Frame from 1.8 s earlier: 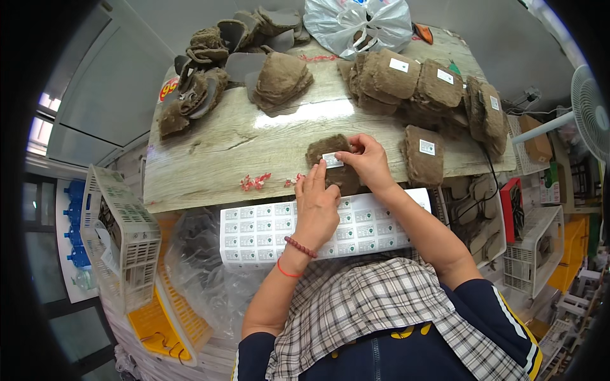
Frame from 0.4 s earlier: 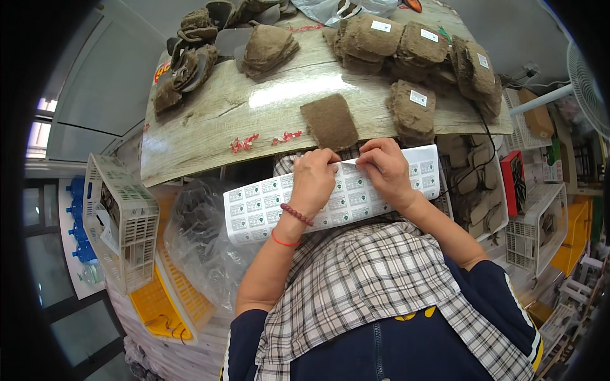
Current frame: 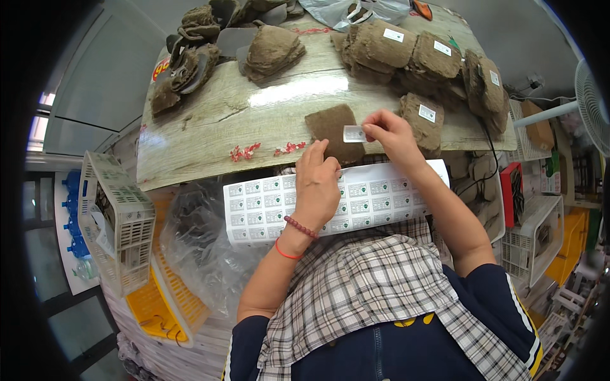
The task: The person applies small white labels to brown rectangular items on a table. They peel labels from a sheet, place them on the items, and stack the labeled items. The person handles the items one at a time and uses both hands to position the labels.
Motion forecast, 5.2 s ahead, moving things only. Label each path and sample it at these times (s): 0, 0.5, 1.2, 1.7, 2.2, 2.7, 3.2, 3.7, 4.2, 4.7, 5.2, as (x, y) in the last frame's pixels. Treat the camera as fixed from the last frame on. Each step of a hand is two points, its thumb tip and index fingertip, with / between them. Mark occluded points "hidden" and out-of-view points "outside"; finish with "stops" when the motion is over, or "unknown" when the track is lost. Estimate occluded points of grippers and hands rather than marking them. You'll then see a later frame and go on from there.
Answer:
small white label: (355, 134) (335, 130) (334, 130) (333, 130) (334, 130) (334, 129) (334, 130) (337, 133) (346, 118) (337, 131) (337, 131)
right hand: (365, 127)/(365, 127) (340, 121)/(342, 121) (340, 122)/(342, 122) (339, 127)/(341, 118) (338, 124)/(348, 102) (339, 116)/(350, 103) (340, 127)/(344, 124) (348, 128)/(351, 129) (355, 112)/(355, 111) (343, 121)/(345, 121) (342, 122)/(346, 122)

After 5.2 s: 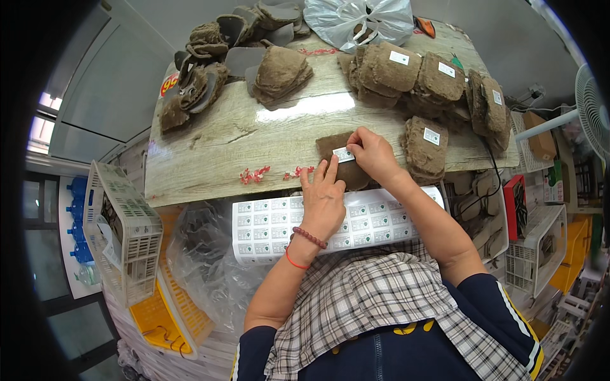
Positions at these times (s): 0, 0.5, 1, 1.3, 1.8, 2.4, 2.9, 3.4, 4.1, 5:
white label sheet: (347, 221) (348, 221) (347, 222) (345, 222) (344, 227) (344, 236) (344, 242) (346, 241) (343, 238) (346, 245)
brown furry pad: (344, 160) (344, 159) (344, 160) (344, 159) (416, 141) (419, 144) (422, 143) stops
stack of brown furry pads: (282, 74) (282, 74) (282, 74) (282, 74) (282, 74) (282, 74) (276, 76) (304, 97) (320, 111) (345, 158)
gray-backed pad: hidden hidden hidden hidden hidden hidden (253, 80) (277, 108) (296, 138) (296, 138)
small white label: (344, 154) (344, 154) (343, 155) (342, 154) (416, 132) hidden hidden (429, 138) stops
left hand: (336, 192)/(337, 194) (338, 191)/(338, 194) (337, 193)/(338, 193) (337, 194)/(338, 195) (336, 202)/(335, 201) (336, 212)/(334, 209) (339, 220)/(339, 217) (344, 228)/(339, 217) (338, 224)/(333, 213) (331, 226)/(336, 215)
right hand: (349, 145)/(353, 145) (346, 152)/(351, 132) (349, 148)/(360, 129) (343, 151)/(360, 138) (422, 124)/(431, 110) (409, 148)/(415, 119) (269, 89)/(286, 44) (305, 125)/(287, 95) (337, 131)/(325, 94) (363, 221)/(360, 212)

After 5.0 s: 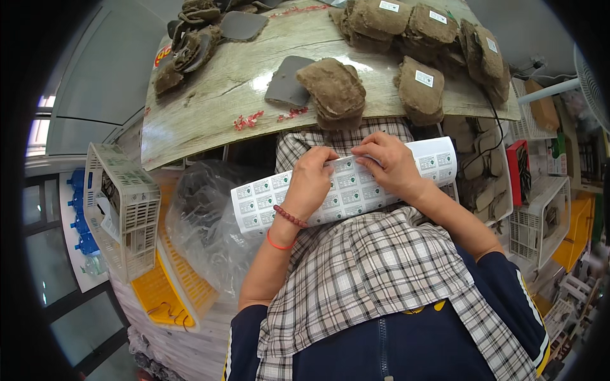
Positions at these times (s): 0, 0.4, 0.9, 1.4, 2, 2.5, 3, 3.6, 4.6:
white label sheet: (345, 187) (345, 188) (344, 185) (359, 159) (352, 161) (352, 160) (353, 161) (353, 163) (355, 170)
brown furry pad: (333, 87) (333, 87) (333, 87) (331, 86) (332, 90) (332, 89) (332, 90) (332, 90) (423, 75)
small white label: hidden (341, 163) (350, 170) (331, 79) (332, 88) (329, 85) (329, 87) (330, 87) (427, 72)
left hand: (329, 168)/(333, 157) (329, 170)/(334, 157) (322, 168)/(320, 161) (333, 132)/(334, 130) (334, 134)/(335, 132) (334, 134)/(334, 136) (335, 134)/(335, 135) (335, 135)/(335, 134) (329, 152)/(331, 143)
right hand: (361, 160)/(358, 151) (357, 163)/(355, 157) (363, 162)/(364, 159) (334, 69)/(336, 71) (334, 77)/(337, 78) (334, 78)/(337, 77) (334, 80)/(337, 79) (336, 77)/(337, 64) (401, 96)/(404, 79)

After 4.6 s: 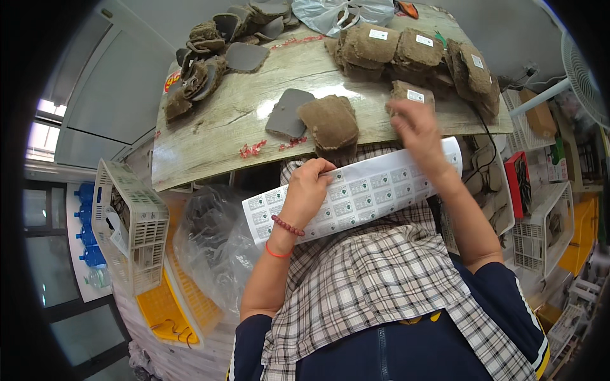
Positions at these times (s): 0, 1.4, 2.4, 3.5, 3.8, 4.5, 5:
brown furry pad: (329, 121) (330, 124) (332, 126) (330, 122) (392, 99) (355, 147) (347, 139)
small white label: hidden (331, 119) (331, 122) (328, 118) (395, 95) (359, 148) (367, 165)
left hand: (328, 178)/(330, 170) (329, 159)/(328, 160) (330, 162)/(329, 163) (327, 168)/(326, 167) (329, 175)/(329, 173) (337, 132)/(354, 126) (323, 122)/(346, 120)
right hand: (393, 122)/(395, 106) (333, 110)/(336, 112) (335, 113)/(338, 111) (345, 100)/(349, 103) (412, 84)/(413, 85) (379, 135)/(385, 124) (381, 157)/(385, 155)

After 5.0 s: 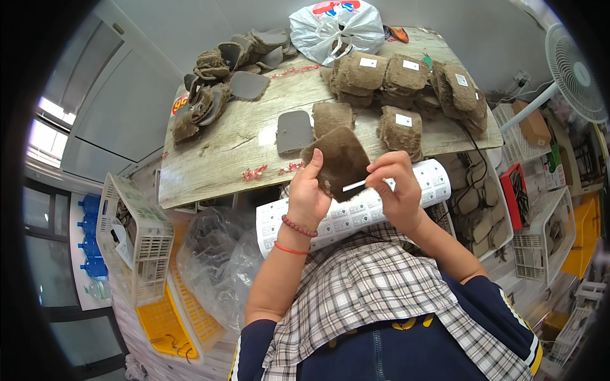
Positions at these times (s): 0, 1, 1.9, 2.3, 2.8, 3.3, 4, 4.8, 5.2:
brown furry pad: (337, 163) (347, 165) (349, 166) (350, 167) (407, 127) stops
small white label: (355, 186) (356, 169) (356, 169) (353, 167) (411, 120) stops
small white label: hidden hidden hidden hidden hidden hidden (317, 200) (340, 115) (337, 125)
left hand: (316, 148)/(336, 145) (347, 166)/(346, 148) (348, 169)/(346, 150) (352, 174)/(346, 155) (315, 148)/(322, 145) (300, 205)/(298, 196) (305, 203)/(304, 201) (331, 152)/(333, 131) (333, 157)/(334, 135)
right hand: (367, 178)/(370, 176) (362, 157)/(366, 156) (360, 159)/(370, 143) (359, 167)/(357, 158) (412, 120)/(414, 116) (339, 189)/(338, 184) (330, 199)/(328, 194) (347, 108)/(347, 110) (343, 117)/(346, 118)

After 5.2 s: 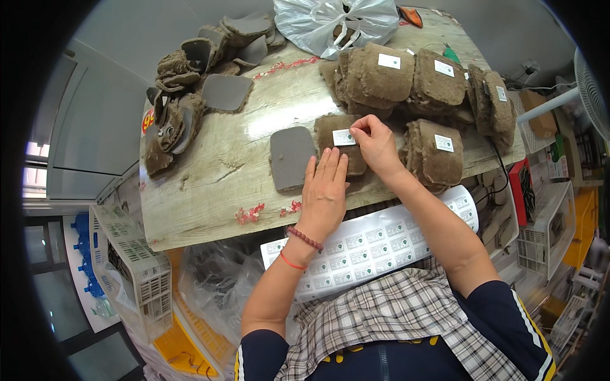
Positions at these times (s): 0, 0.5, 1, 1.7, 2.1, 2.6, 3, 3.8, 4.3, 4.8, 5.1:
white label sheet: (370, 246) (370, 246) (370, 246) (370, 246) (370, 246) (370, 246) (370, 246) (366, 258) (373, 257) (378, 256) (377, 247)
brown furry pad: (340, 143) (341, 143) (342, 143) (342, 144) (343, 143) (340, 144) (423, 123) (431, 145) stops
small white label: (344, 137) (344, 136) (345, 136) (343, 138) (345, 138) (342, 137) (428, 112) (435, 136) stops
small white label: hidden hidden hidden hidden hidden hidden hidden hidden (320, 254) (333, 241) (350, 148)
left hand: (343, 182)/(344, 157) (347, 183)/(345, 145) (353, 182)/(346, 142) (355, 183)/(344, 143) (355, 183)/(345, 143) (348, 184)/(330, 144) (339, 189)/(337, 159) (297, 258)/(295, 251) (307, 251)/(306, 247) (305, 247)/(304, 243) (335, 203)/(339, 178)
right hand: (352, 128)/(355, 129) (353, 129)/(357, 130) (353, 129)/(357, 130) (352, 134)/(358, 130) (355, 131)/(369, 117) (355, 122)/(363, 118) (448, 104)/(452, 100) (342, 245)/(336, 233) (336, 249)/(332, 247) (347, 233)/(348, 228) (362, 140)/(362, 142)

